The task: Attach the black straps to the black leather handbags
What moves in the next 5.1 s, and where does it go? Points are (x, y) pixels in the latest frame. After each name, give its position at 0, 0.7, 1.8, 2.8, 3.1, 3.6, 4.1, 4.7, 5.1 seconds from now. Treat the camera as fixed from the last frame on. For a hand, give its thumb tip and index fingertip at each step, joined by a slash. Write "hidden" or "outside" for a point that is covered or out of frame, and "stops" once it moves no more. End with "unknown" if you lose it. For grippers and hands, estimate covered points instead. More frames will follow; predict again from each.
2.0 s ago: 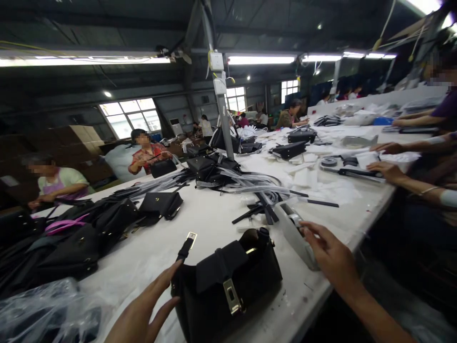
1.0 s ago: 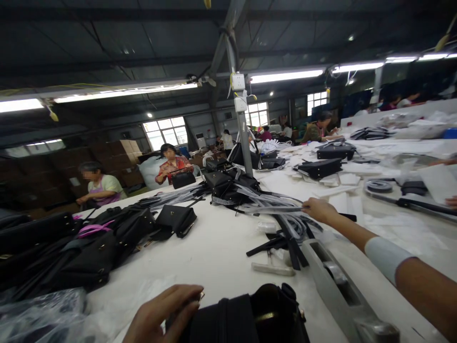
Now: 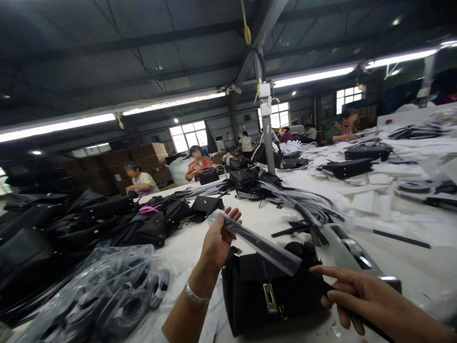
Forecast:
black leather handbag with gold clasp: (273, 291) (273, 291) (273, 291) (273, 291) (273, 291) (273, 291) (273, 291) (273, 300) (273, 306)
black strap in clear plastic sleeve: (253, 240) (253, 246) (265, 318) (258, 329) (259, 329) (269, 294) (250, 271) (243, 271) (254, 275)
left hand: (222, 213)/(230, 209) (229, 222)/(231, 214) (259, 314)/(258, 328) (243, 335)/(268, 322) (242, 333)/(266, 322) (277, 306)/(280, 294) (303, 246)/(298, 255) (317, 252)/(296, 259) (322, 268)/(299, 271)
right hand: (322, 292)/(305, 271) (306, 285)/(292, 261) (308, 320)/(305, 331) outside/(305, 327) (319, 337)/(315, 339) (306, 274)/(307, 285) (323, 246)/(313, 236) (317, 260)/(307, 255) (323, 283)/(305, 265)

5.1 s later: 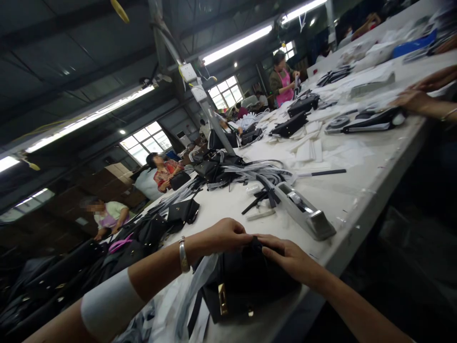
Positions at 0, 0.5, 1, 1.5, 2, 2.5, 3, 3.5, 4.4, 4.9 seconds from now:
black leather handbag with gold clasp: (246, 278) (244, 286) (247, 287) (253, 292) (254, 300) (255, 297) (254, 298) (250, 298) stops
black strap in clear plastic sleeve: (200, 276) (188, 296) (190, 313) (257, 262) (260, 266) (257, 264) (278, 271) (264, 271) (253, 271) (255, 273)
left hand: (257, 237)/(243, 249) (254, 250)/(241, 259) (261, 257)/(257, 261) (266, 275)/(265, 260) (274, 286)/(265, 268) (262, 273)/(257, 262) (259, 276)/(257, 264) (266, 281)/(261, 266) (262, 277)/(253, 261) (263, 277)/(259, 271)
right hand: (261, 249)/(249, 239) (256, 258)/(254, 247) (258, 261)/(257, 246) (264, 269)/(261, 260) (263, 263)/(267, 273) (286, 263)/(292, 271) (312, 267)/(310, 269) (273, 274)/(271, 270) (268, 273)/(271, 278) (269, 274)/(277, 282)

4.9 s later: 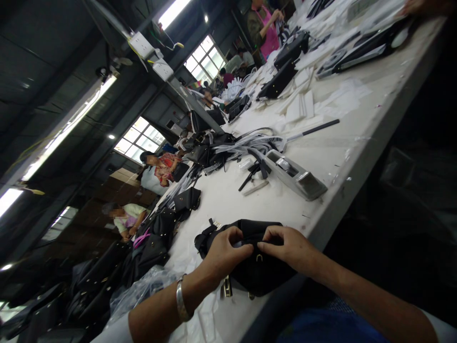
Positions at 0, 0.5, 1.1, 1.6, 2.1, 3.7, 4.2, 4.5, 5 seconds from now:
black leather handbag with gold clasp: (248, 264) (249, 264) (252, 267) (252, 263) (247, 255) (247, 255) (239, 251) (227, 260) (203, 275)
black strap in clear plastic sleeve: (245, 245) (244, 244) (246, 247) (235, 245) (212, 239) (53, 264) (143, 265) (172, 265) (203, 266)
left hand: (251, 247)/(248, 243) (251, 245)/(249, 242) (252, 250)/(255, 240) (230, 236)/(239, 233) (188, 273)/(199, 252) outside (211, 238)/(211, 230) (188, 231)/(188, 211) (164, 244)/(162, 226)
right hand: (259, 243)/(267, 248) (258, 242)/(266, 247) (260, 245)/(270, 256) (261, 236)/(261, 234) (226, 227)/(232, 218) unknown

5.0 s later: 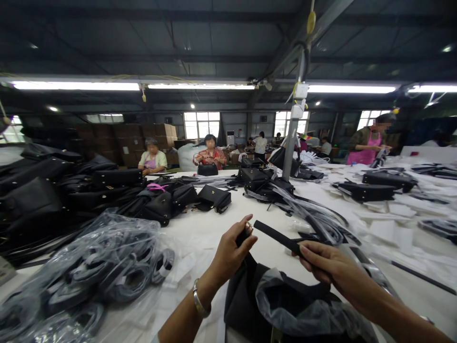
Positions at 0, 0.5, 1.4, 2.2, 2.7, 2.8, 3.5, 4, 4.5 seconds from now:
black leather handbag with gold clasp: (286, 310) (282, 308) (282, 309) (287, 308) (283, 315) (290, 317) (301, 314) (304, 321) (301, 324)
black strap in clear plastic sleeve: (293, 300) (282, 299) (289, 270) (288, 269) (267, 229) (279, 223) (320, 246) (312, 254) (318, 262)
left hand: (255, 234)/(252, 215) (235, 218)/(237, 213) (256, 234)/(250, 236) (264, 238)/(265, 231) (275, 246)/(273, 235) (279, 250)/(278, 239) (267, 270)/(270, 262) (274, 276)/(276, 258) (276, 266)/(278, 254)
right hand: (297, 247)/(306, 269) (284, 255)/(294, 274) (283, 230)/(273, 225) (269, 234)/(262, 234) (266, 223)/(258, 225) (281, 211)/(273, 219) (394, 205)/(395, 211) (299, 248)/(288, 247) (293, 256)/(285, 252)

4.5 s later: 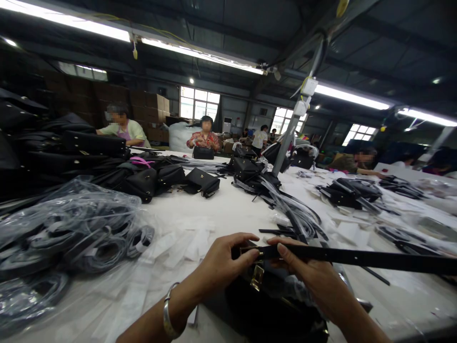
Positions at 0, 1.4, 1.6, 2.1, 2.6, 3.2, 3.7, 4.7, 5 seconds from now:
black leather handbag with gold clasp: (273, 305) (273, 298) (273, 302) (270, 302) (272, 303) (261, 296) (265, 294) (269, 293) (268, 297)
black strap in clear plastic sleeve: (300, 252) (297, 280) (297, 286) (277, 298) (278, 296) (272, 278) (269, 280) (275, 283) (274, 291)
left hand: (259, 253)/(262, 242) (253, 257)/(253, 244) (259, 263)/(257, 248) (247, 240)/(255, 242) (240, 238)/(239, 233) (179, 226)/(174, 222) (237, 252)/(238, 241) (242, 254)/(241, 241) (241, 258)/(240, 243)
right hand: (277, 246)/(269, 241) (293, 251)/(302, 273) (270, 252)/(287, 276) (253, 257)/(247, 237) (252, 255)/(248, 240) (257, 234)/(259, 233) (259, 230)/(255, 217) (262, 236)/(272, 250) (258, 238)/(271, 253)

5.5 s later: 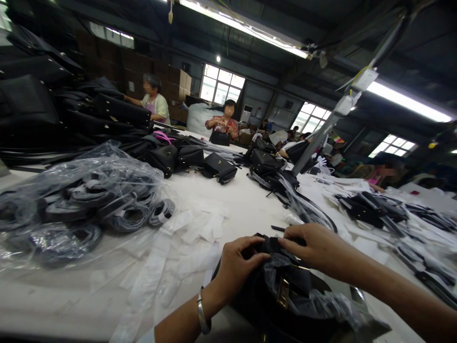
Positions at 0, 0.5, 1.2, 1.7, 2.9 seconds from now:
black leather handbag with gold clasp: (293, 300) (290, 307) (296, 310) (297, 313) (301, 308)
black strap in clear plastic sleeve: (303, 300) (312, 307) (311, 307) (313, 315) (316, 304)
left hand: (269, 256)/(266, 241) (277, 272)/(274, 254) (267, 262)/(269, 244) (258, 260)/(259, 252) (250, 258)/(253, 247)
right hand: (278, 240)/(288, 253) (274, 255)/(289, 270) (269, 256)/(272, 252) (271, 264)/(269, 256) (292, 243)/(284, 238)

